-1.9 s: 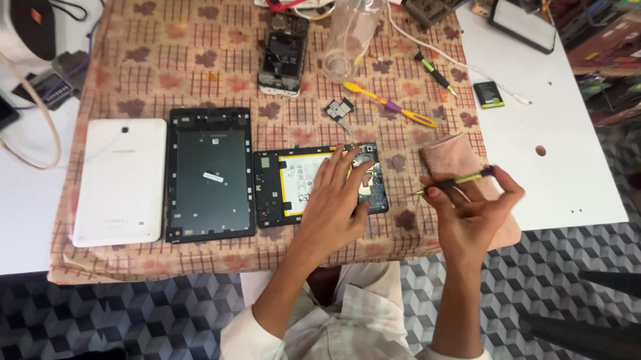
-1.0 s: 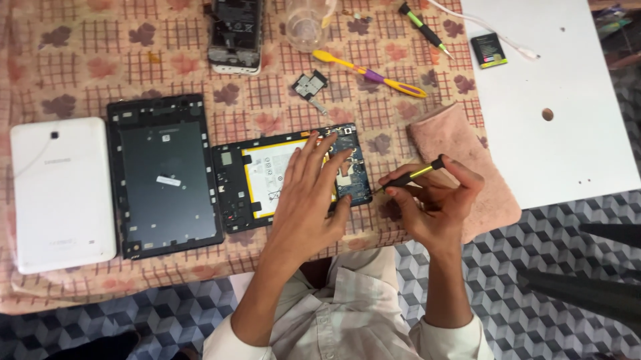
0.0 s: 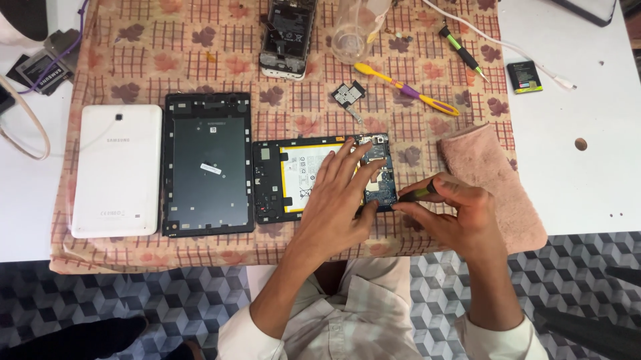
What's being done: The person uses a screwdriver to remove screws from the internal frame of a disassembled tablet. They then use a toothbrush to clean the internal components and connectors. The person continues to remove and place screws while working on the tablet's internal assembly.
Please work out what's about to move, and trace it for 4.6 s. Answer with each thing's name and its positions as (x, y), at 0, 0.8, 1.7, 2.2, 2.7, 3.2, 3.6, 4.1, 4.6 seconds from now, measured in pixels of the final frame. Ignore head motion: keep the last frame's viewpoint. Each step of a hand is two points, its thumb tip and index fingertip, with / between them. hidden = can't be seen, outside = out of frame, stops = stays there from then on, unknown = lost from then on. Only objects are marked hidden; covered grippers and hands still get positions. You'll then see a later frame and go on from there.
black and green precision screwdriver: (418, 194) (419, 189) (457, 188) (447, 195) (445, 189) (444, 190) (443, 189) (472, 174) (419, 76)
left hand: (372, 205)/(380, 161) (372, 205)/(381, 163) (365, 192)/(367, 157) (365, 199)/(376, 153) (356, 186)/(366, 136) (387, 215)/(374, 109) (385, 212)/(376, 114) (389, 217)/(372, 111) (394, 213)/(361, 120)
right hand: (402, 207)/(408, 186) (409, 205)/(409, 194) (504, 165)/(473, 195) (464, 172)/(460, 200) (475, 165)/(459, 172) (454, 171)/(452, 165) (453, 170)/(450, 160) (460, 176)/(467, 163) (416, 78)/(459, 22)

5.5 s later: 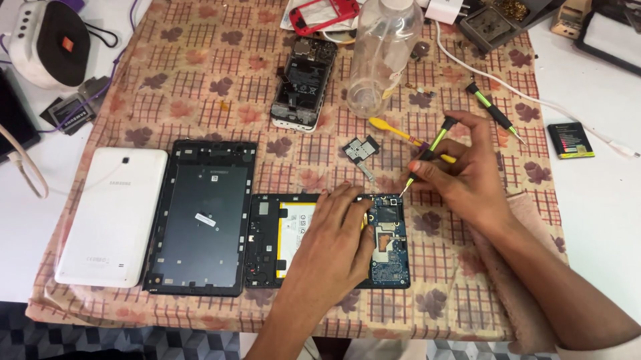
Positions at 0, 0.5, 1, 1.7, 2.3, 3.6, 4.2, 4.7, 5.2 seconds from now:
black and green precision screwdriver: (428, 154) (427, 158) (430, 160) (420, 162) (423, 163) (389, 197) stops
yellow and purple toothbrush: (421, 144) (421, 144) (421, 144) (421, 144) (421, 144) (421, 156) (420, 162) (441, 145) (397, 243)
small square camera module with silver bracket: (394, 202) (394, 202) (394, 202) (394, 202) (394, 202) (325, 247) (345, 295) (357, 303) (349, 268)
left hand: (367, 231)/(366, 204) (362, 235)/(363, 196) (363, 239)/(369, 205) (364, 240)/(367, 204) (368, 237)/(367, 205) (322, 256)/(320, 241) (327, 297)/(330, 280) (332, 302)/(337, 284) (327, 269)/(331, 250)
right hand: (419, 164)/(446, 118) (422, 162)/(447, 127) (417, 175)/(454, 129) (414, 172)/(445, 126) (421, 162)/(446, 124) (430, 164)/(423, 147) (427, 170)/(425, 162) (448, 165)/(446, 160) (418, 246)/(401, 235)

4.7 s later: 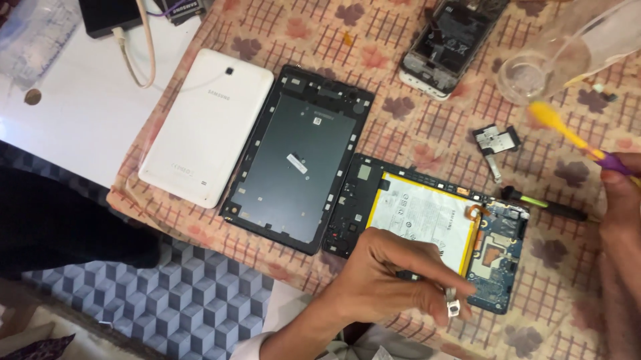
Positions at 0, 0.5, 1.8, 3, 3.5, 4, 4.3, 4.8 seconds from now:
yellow and purple toothbrush: (611, 162) (512, 258) (622, 159) (601, 172) stops
small square camera module with silver bracket: (453, 307) (448, 270) (448, 273) (479, 270) (520, 212) (517, 215) (514, 215) (509, 214)
left hand: (447, 304)/(458, 288) (437, 262)/(447, 244) (444, 270)/(443, 255) (470, 273)/(470, 263) (458, 255)/(466, 237) (472, 267)/(482, 246) (472, 271)/(477, 252) (472, 271)/(480, 253)
right hand: (613, 190)/(611, 182) (542, 272)/(525, 252) (639, 189)/(625, 176) (487, 272)/(469, 266) (545, 225)/(536, 205) (537, 233)/(527, 216) (531, 232)/(521, 214) (527, 232)/(515, 213)

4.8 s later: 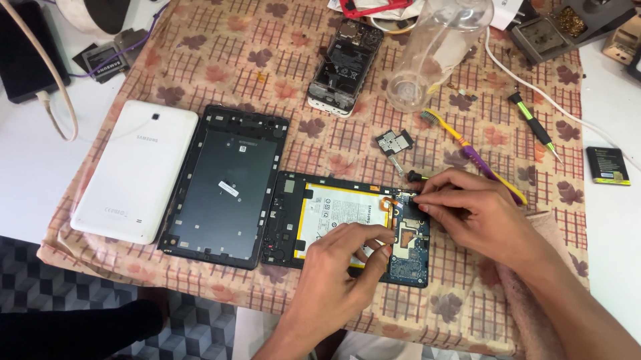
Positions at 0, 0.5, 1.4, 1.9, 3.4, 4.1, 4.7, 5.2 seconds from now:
yellow and purple toothbrush: (474, 156) (474, 156) (474, 156) (474, 156) (474, 156) (474, 156) (468, 148) (505, 122)
left hand: (382, 253)/(385, 236) (380, 252)/(386, 236) (377, 253)/(385, 235) (378, 253)/(387, 235) (387, 253)/(392, 236) (379, 255)/(384, 239) (408, 273)/(394, 215) (407, 268)/(385, 210)
right hand: (427, 214)/(414, 200) (428, 209)/(416, 196) (440, 210)/(411, 196) (452, 199)/(421, 188) (440, 217)/(410, 194) (443, 198)/(423, 185) (456, 188)/(443, 169) (505, 136)/(508, 121)

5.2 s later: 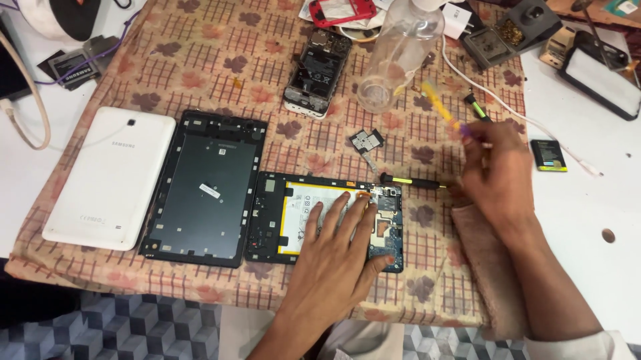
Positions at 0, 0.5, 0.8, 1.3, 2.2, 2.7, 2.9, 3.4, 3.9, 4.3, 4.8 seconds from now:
yellow and purple toothbrush: (466, 131) (458, 237) (417, 253) (416, 283) (407, 263) (492, 290) (494, 226) (488, 181) stops
small square camera module with silver bracket: (393, 192) (393, 192) (393, 192) (393, 192) (393, 192) (393, 192) (393, 192) (397, 195) (402, 199) (403, 201) (397, 194)
left hand: (389, 258)/(369, 207) (375, 250)/(375, 209) (381, 237)/(376, 209) (374, 231)/(369, 199) (373, 231)/(369, 199) (385, 236)/(371, 201) (388, 239)/(372, 202) (378, 238)/(372, 199) (385, 229)/(374, 199) (383, 185)/(387, 185) (388, 195)/(385, 192)
right hand: (466, 143)/(468, 131) (468, 259)/(461, 233) (421, 276)/(418, 251) (406, 296)/(407, 277) (418, 273)/(423, 257) (501, 319)/(503, 313) (493, 246)/(502, 232) (407, 213)/(410, 197) (411, 204)/(409, 194) (416, 205)/(411, 196) (407, 202)/(404, 196)

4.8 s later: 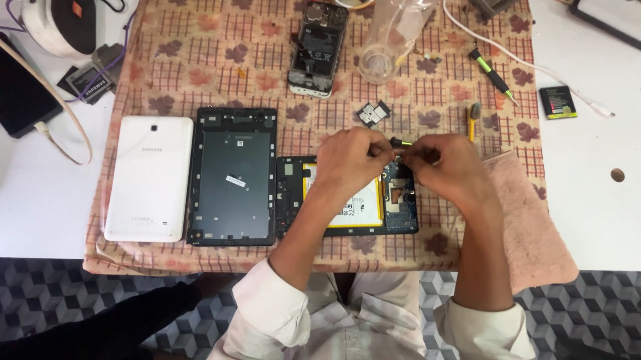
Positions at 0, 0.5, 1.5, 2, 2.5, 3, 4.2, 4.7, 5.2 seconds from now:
silver metal shield plate with tail: (374, 114) (374, 114) (374, 114) (374, 114) (374, 114) (374, 114) (409, 168) (415, 182) (397, 180)
left hand: (391, 157)/(387, 154) (392, 157)/(388, 154) (394, 155)/(389, 154) (388, 151)/(388, 150) (373, 193)/(372, 169) (390, 243)/(374, 173) (378, 200)/(380, 179) (375, 201)/(383, 166) (384, 200)/(388, 171)
right hand: (410, 161)/(407, 155) (412, 160)/(409, 153) (405, 162)/(405, 152) (406, 159)/(408, 152) (400, 159)/(406, 154) (454, 146)/(441, 126) (430, 173)/(432, 160) (438, 187)/(441, 172) (415, 177)/(424, 162)

